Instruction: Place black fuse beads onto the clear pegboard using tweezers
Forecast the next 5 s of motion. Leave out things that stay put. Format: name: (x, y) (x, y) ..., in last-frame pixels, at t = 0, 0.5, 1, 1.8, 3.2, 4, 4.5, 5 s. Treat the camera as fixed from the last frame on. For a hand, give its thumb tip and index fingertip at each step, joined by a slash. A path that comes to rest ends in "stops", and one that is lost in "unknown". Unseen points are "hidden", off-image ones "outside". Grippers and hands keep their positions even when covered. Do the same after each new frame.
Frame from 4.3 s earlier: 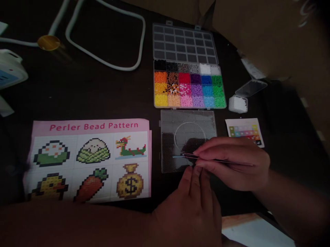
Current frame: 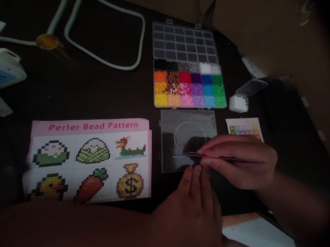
pink tweezers: (225, 158) (256, 129) (306, 118) (300, 105) (283, 108) (276, 112) (270, 117) (265, 119)
left hand: (219, 209)/(211, 187) (213, 211)/(209, 187) (213, 214)/(208, 185) (212, 222)/(209, 188) (213, 222)/(213, 185) (213, 222)/(210, 185) (213, 221)/(211, 184) (211, 214)/(210, 184)
right hand: (205, 159)/(204, 160) (233, 131)/(240, 124) (280, 108)/(278, 106) (278, 92)/(275, 93) (260, 98)/(257, 98) (253, 105)/(251, 101) (245, 109)/(244, 105) (242, 111)/(242, 105)

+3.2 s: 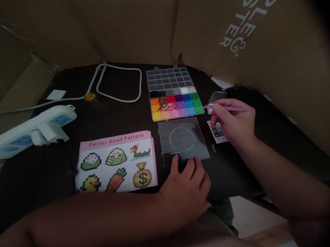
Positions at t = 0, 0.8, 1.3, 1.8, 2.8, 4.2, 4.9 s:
pink tweezers: (228, 108) (224, 111) (220, 114) (218, 116) (218, 112) (222, 95) (212, 106)
left hand: (211, 204)/(206, 173) (212, 203)/(205, 173) (212, 203)/(205, 173) (208, 197)/(204, 172) (207, 196)/(204, 172) (201, 172)/(203, 166) (197, 169)/(200, 160)
right hand: (213, 105)/(214, 104) (210, 109)/(210, 107) (205, 112)/(205, 110) (205, 114)/(204, 110) (207, 110)/(205, 107) (213, 93)/(211, 92) (203, 105)/(200, 103)

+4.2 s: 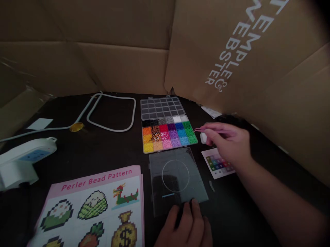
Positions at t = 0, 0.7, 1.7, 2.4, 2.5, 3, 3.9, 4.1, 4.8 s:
pink tweezers: (216, 131) (208, 140) (205, 139) stops
left hand: (203, 227)/(205, 215) (198, 221)/(200, 205) (197, 215)/(199, 203) (197, 216)/(199, 203) (198, 216)/(199, 203) stops
right hand: (206, 129)/(205, 126) (198, 139)/(195, 136) (194, 138)/(194, 137) stops

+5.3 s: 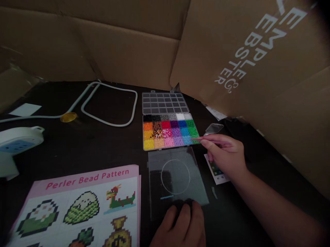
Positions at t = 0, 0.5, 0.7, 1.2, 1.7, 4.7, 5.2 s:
pink tweezers: (212, 141) (204, 188) (200, 193) (200, 194) (199, 194) (204, 158) (210, 162)
left hand: (200, 227)/(200, 213) outside/(206, 221) outside/(207, 220) outside/(208, 219) outside/(209, 222) unknown
right hand: (201, 139)/(201, 138) (193, 190)/(190, 190) (191, 196)/(186, 198) (191, 201)/(188, 202) (189, 199)/(187, 201) (195, 159)/(187, 154) (201, 163)/(192, 156)

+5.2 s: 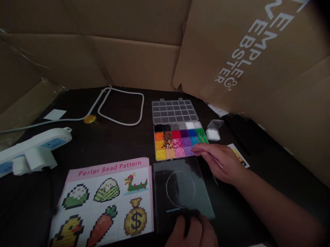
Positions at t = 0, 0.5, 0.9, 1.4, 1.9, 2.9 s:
pink tweezers: (210, 152) (231, 141) (248, 142) (230, 150) (235, 154) (229, 151)
right hand: (203, 154)/(195, 147) (230, 136)/(217, 134) (237, 138)/(228, 135) (220, 148)/(214, 146) (225, 151)/(220, 148) (216, 150)/(213, 150)

